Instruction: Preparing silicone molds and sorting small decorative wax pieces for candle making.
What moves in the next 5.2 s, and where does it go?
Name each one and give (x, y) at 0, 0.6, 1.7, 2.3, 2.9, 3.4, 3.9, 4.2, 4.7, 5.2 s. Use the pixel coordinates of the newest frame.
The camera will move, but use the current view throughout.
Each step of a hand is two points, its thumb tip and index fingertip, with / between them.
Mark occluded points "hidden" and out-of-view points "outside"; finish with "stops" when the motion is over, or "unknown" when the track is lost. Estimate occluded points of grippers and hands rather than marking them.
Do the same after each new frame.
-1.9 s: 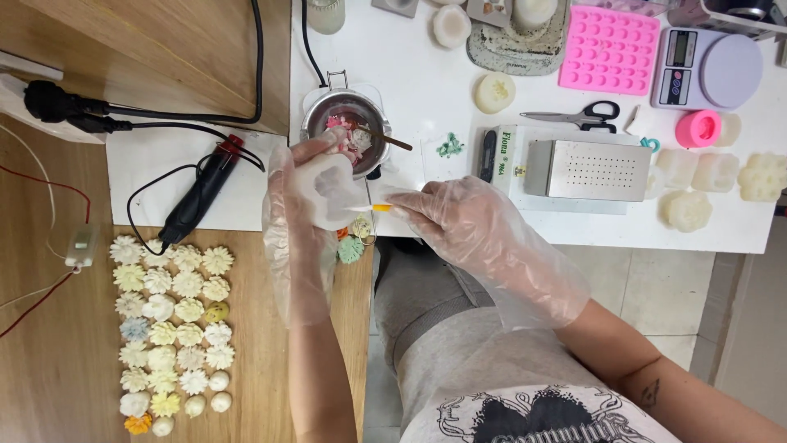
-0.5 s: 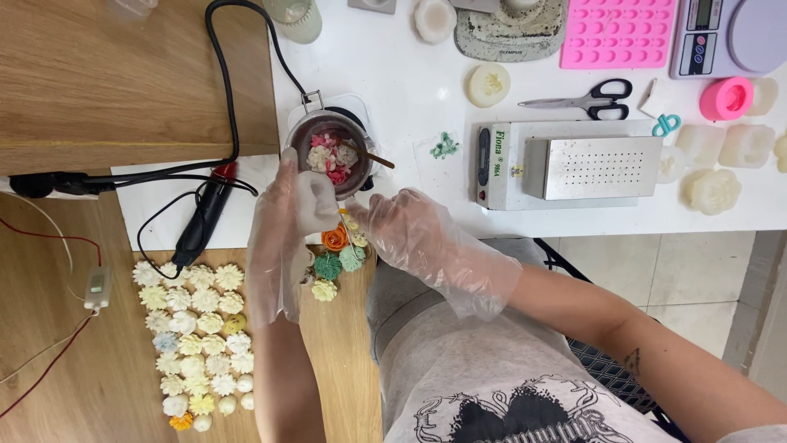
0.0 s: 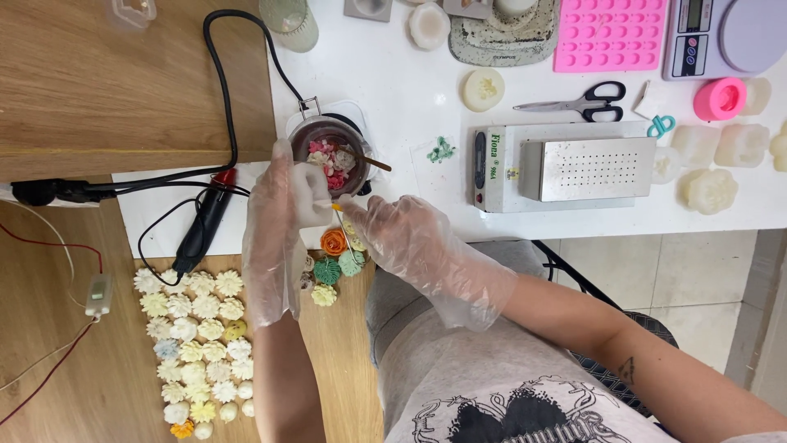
yellow-handled small brush: (337, 207) (344, 202) (343, 200) (343, 206) (335, 204) (335, 203) (335, 203) (339, 197) (329, 201) (345, 189)
left hand: (277, 148)/(316, 169) (279, 133)/(321, 173) (300, 150)/(297, 152) (283, 139)/(313, 190) (281, 140)/(317, 176) (290, 137)/(311, 166) (281, 138)/(304, 173) (276, 140)/(316, 180) (291, 149)/(320, 172) (277, 144)/(318, 164)
right hand: (367, 228)/(345, 199) (358, 219)/(353, 195) (364, 214)/(353, 193) (376, 223)/(349, 198) (362, 220)/(346, 196) (358, 220)/(346, 195) (350, 217)/(345, 197) (360, 214)/(354, 186) (361, 221)/(343, 193) (364, 206)/(356, 182)

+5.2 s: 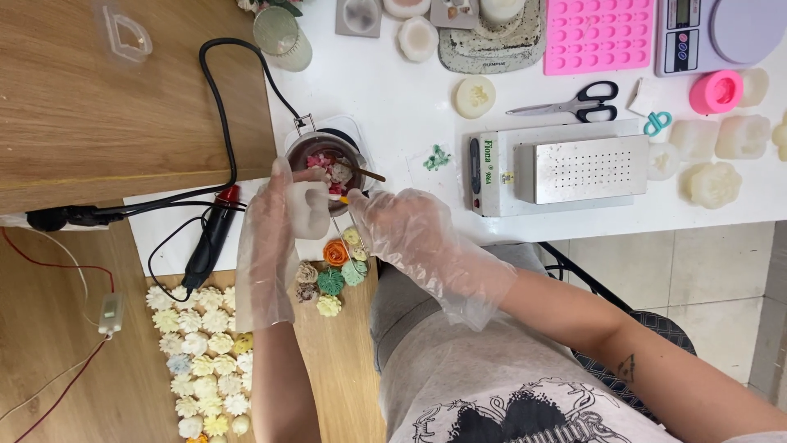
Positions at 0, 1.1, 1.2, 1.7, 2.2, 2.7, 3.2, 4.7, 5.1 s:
translucent white silicone mold: (309, 209) (307, 209) (308, 209) (307, 212) (303, 203) (300, 204) (301, 207) (291, 193) (252, 255)
yellow-handled small brush: (344, 199) (324, 200) (321, 201) hidden hidden hidden (326, 195) hidden (361, 194)
left hand: (276, 160)/(318, 177) (284, 169)/(310, 185) (288, 169)/(316, 188) (292, 170)/(314, 184) (292, 162)/(308, 190) (294, 159)/(312, 191) (275, 174)/(303, 176) (266, 154)/(277, 197) (187, 206)/(274, 167)
right hand: (364, 215)/(354, 193) (359, 214)/(337, 191) (358, 216)/(344, 198) (360, 207)/(345, 197) (358, 197)/(357, 193) (343, 194)/(342, 191) (347, 185)/(359, 187) (357, 197)/(368, 197) (375, 204)/(371, 190)

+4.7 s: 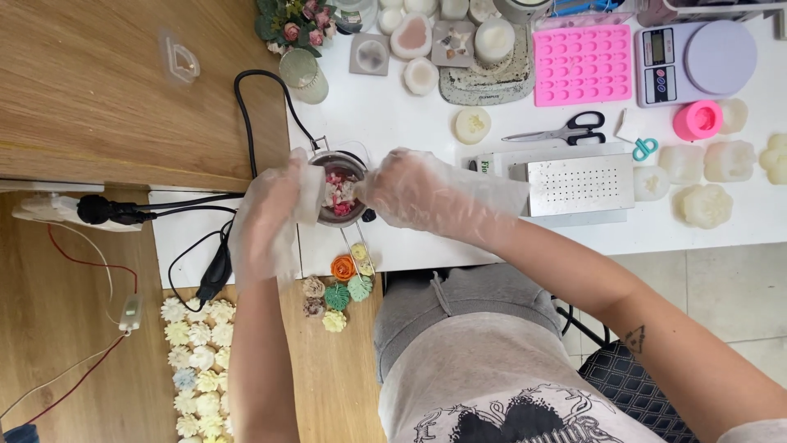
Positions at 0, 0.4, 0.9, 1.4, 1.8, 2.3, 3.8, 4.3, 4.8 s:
translucent white silicone mold: (310, 193) (277, 230) (313, 220) (318, 231) (323, 230) (321, 229) (316, 232) (302, 233) (293, 226)
yellow-handled small brush: hidden (372, 195) (401, 216) (337, 244) (343, 249) (342, 240) (347, 233) (325, 233) (314, 228)
left hand: (291, 156)/(297, 198) (226, 184)/(300, 154) (246, 198)/(293, 144) (253, 225)/(289, 158) (261, 219)/(298, 163) (260, 220)/(298, 160) (263, 216)/(302, 177) (252, 218)/(296, 161) (247, 207)/(306, 178)
right hand: (369, 195)/(379, 196) (385, 203)/(381, 192) (432, 211)/(443, 219) (375, 266)/(354, 235) (376, 269)/(367, 245) (369, 243)/(368, 229) (368, 228)/(367, 232) (355, 247)/(340, 226) (359, 240)/(331, 214)

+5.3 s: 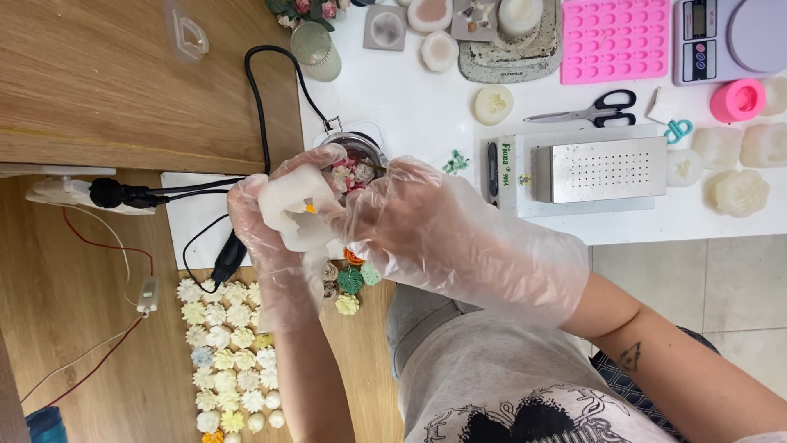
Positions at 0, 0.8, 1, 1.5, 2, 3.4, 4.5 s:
translucent white silicone mold: (299, 208) (284, 201) (286, 202) (283, 201) (296, 181) (572, 167) (601, 179)
yellow-handled small brush: (310, 208) (325, 212) (328, 222) (318, 212) (393, 179) (631, 162) (650, 191)
left hand: (248, 183)/(306, 164) (206, 165)/(275, 158) (213, 166)/(272, 161) (225, 166)/(286, 163) (232, 150)/(286, 143) (564, 177)/(532, 134) (552, 157)/(530, 120)
right hand: (365, 232)/(325, 211) (394, 228)/(364, 205) (368, 241)/(343, 221) (374, 231)/(342, 207) (397, 194)/(389, 172) (621, 167)/(627, 163) (654, 165)/(665, 128)

